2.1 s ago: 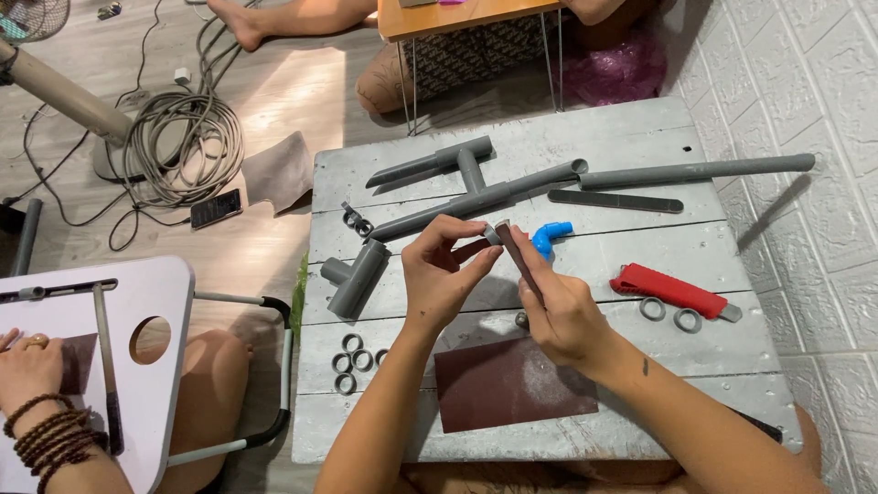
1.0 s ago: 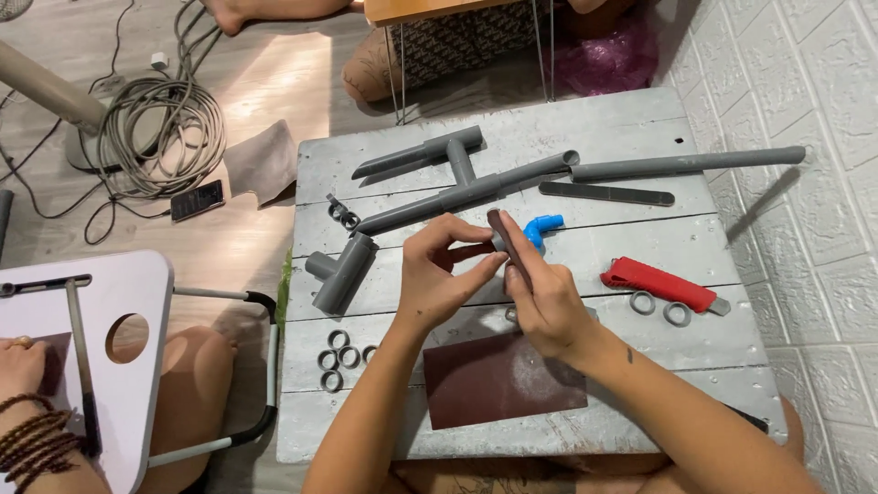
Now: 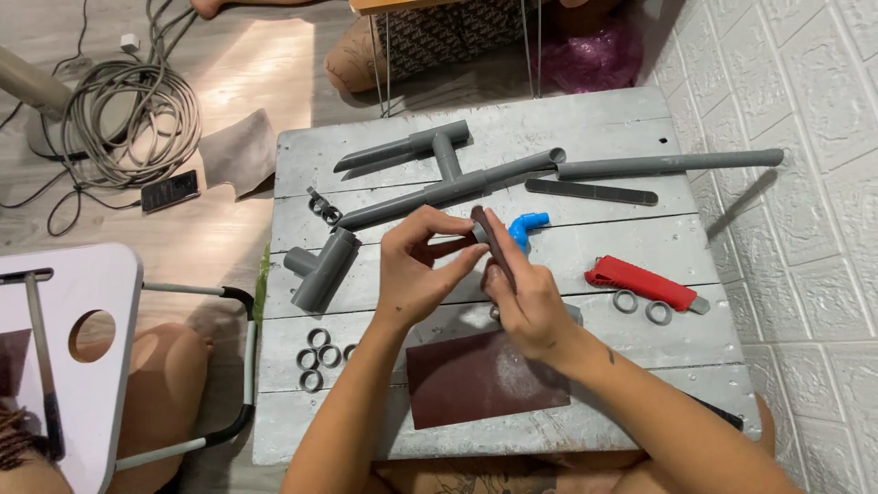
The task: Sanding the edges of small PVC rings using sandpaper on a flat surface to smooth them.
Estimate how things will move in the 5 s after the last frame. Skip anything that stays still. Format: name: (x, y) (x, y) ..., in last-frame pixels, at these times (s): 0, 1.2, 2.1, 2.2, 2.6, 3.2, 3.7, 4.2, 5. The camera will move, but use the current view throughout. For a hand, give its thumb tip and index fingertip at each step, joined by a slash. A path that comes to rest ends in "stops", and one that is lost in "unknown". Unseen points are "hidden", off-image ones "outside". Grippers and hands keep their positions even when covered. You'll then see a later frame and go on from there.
small gray PVC ring: (480, 232) (489, 238) (472, 225) (475, 227) (476, 230) (468, 223) (443, 214) (447, 229) (456, 235)
left hand: (487, 246)/(472, 227) (496, 254)/(481, 232) (476, 238)/(466, 213) (481, 242)/(468, 216) (482, 239)/(470, 213) (476, 233)/(462, 212) (440, 219)/(431, 209) (448, 237)/(428, 236) (456, 259)/(441, 230)
right hand: (498, 268)/(482, 210) (500, 268)/(487, 199) (486, 267)/(477, 206) (490, 264)/(482, 204) (490, 262)/(483, 200) (487, 273)/(483, 209) (504, 264)/(501, 204) (513, 261)/(506, 202) (494, 280)/(502, 218)

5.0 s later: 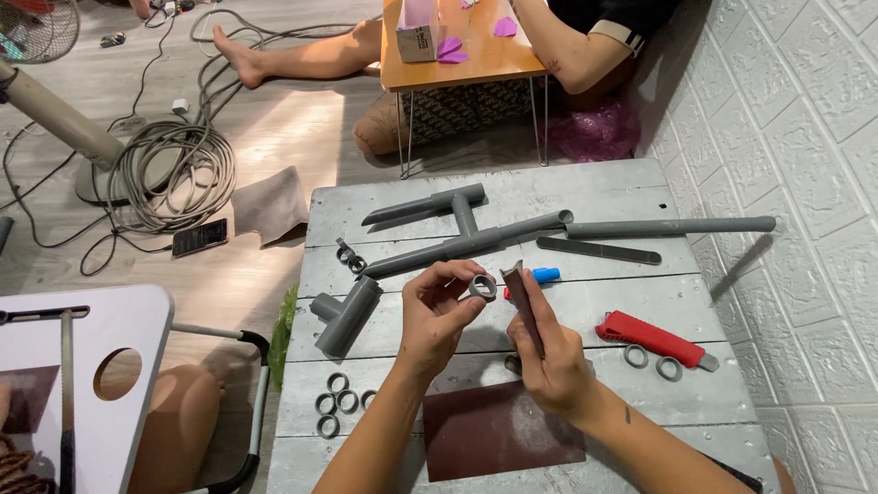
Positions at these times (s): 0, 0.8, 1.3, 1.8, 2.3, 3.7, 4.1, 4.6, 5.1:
small gray PVC ring: (483, 287) (501, 285) (505, 289) (510, 293) (506, 292) (499, 284) (493, 283) hidden hidden
small folded piece of brown sandpaper: (523, 303) (516, 295) (514, 289) (514, 289) (514, 292) (511, 296) (505, 301) stops
left hand: (482, 309)/(470, 281) (510, 298)/(496, 277) (507, 305)/(500, 283) (509, 312)/(504, 289) (505, 311)/(499, 288) (500, 300)/(498, 278) (496, 298)/(495, 278) stops
right hand: (517, 330)/(526, 272) (520, 319)/(510, 261) (511, 323)/(514, 258) (517, 325)/(511, 257) (510, 326)/(511, 258) (507, 322)/(509, 260) (501, 323)/(503, 265) stops

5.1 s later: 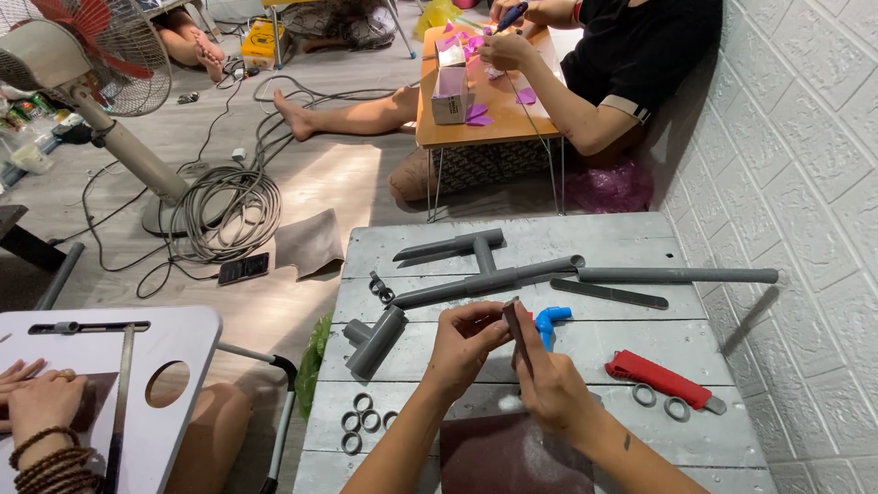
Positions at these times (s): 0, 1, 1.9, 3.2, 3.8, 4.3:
small gray PVC ring: hidden hidden (514, 317) (508, 308) (509, 309) (499, 303)
small folded piece of brown sandpaper: (517, 335) (519, 334) (524, 326) (521, 330) (528, 319) (529, 310)
left hand: (507, 331)/(511, 311) (515, 330)/(519, 311) (515, 334)/(513, 311) (508, 319)/(505, 295) (508, 321)/(503, 299) (498, 312)/(494, 295)
right hand: (518, 359)/(520, 300) (516, 359)/(518, 302) (519, 355)/(523, 293) (521, 356)/(516, 296) (526, 342)/(524, 285) (540, 329)/(532, 286)

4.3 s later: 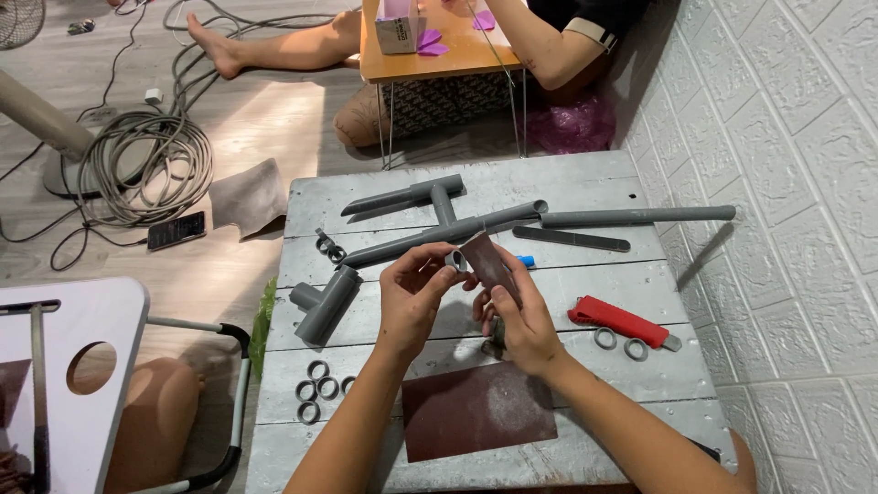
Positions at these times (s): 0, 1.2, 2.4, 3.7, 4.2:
small gray PVC ring: (457, 261) (449, 272) (437, 286) hidden hidden
small folded piece of brown sandpaper: (488, 266) (486, 277) stops
left hand: (456, 270)/(452, 252) (445, 271)/(467, 246) (469, 275)/(471, 283) (483, 289)/(484, 292) (475, 282)/(474, 287)
right hand: (499, 284)/(491, 241) (469, 294)/(480, 268) (478, 284)/(478, 271) (485, 289)/(489, 287) (497, 272)/(495, 265)

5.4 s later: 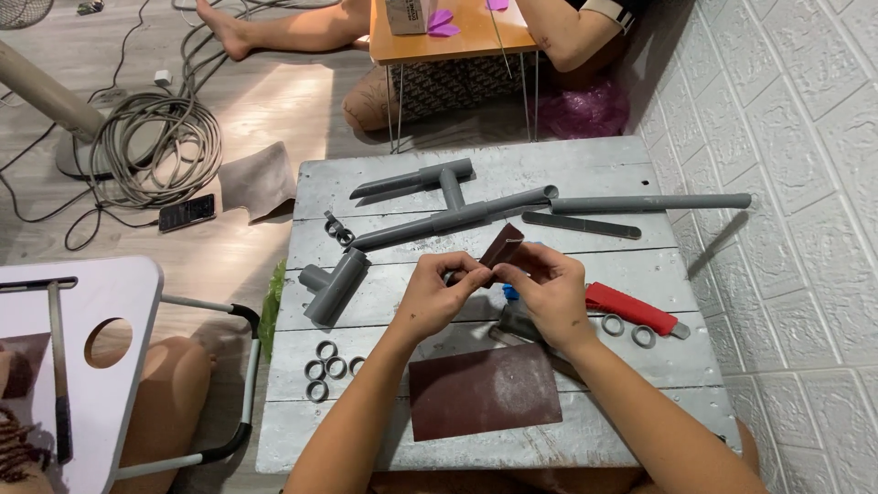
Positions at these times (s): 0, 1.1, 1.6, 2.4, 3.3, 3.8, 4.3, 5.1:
small gray PVC ring: hidden hidden hidden (454, 256) (480, 249) stops
small folded piece of brown sandpaper: (499, 251) (475, 272) (475, 275) (496, 249) (495, 262) (489, 254) (488, 252) (489, 244)
left hand: (489, 270)/(490, 283) (474, 252)/(477, 274) (481, 260)/(478, 274) (452, 264)/(479, 225) (487, 262)/(476, 239) (484, 259)/(474, 240) (486, 262)/(479, 243) (476, 261)/(475, 239)
right hand: (497, 267)/(502, 249) (471, 298)/(468, 315) (471, 303)/(468, 314) (501, 266)/(489, 269) (498, 275)/(488, 233) (499, 280)/(489, 234) (501, 276)/(489, 231) (510, 266)/(492, 223)

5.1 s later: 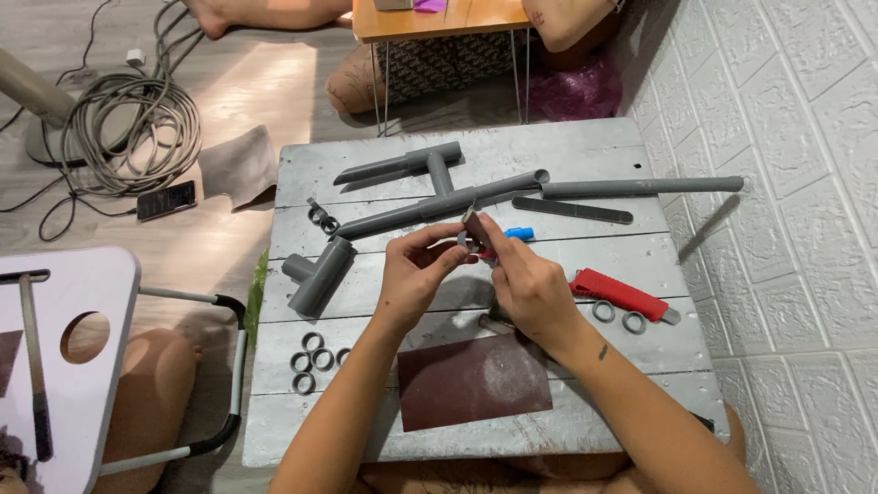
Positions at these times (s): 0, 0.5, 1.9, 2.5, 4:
small gray PVC ring: (466, 240) (469, 239) (450, 228) (450, 231) (446, 224)
left hand: (465, 251)/(465, 228) (464, 250)/(464, 223) (450, 237)/(447, 212) (453, 242)/(447, 219) (445, 234)/(444, 221)
right hand: (500, 256)/(482, 212) (510, 249)/(483, 207) (506, 258)/(474, 229) (505, 256)/(469, 232) (486, 251)/(472, 223)

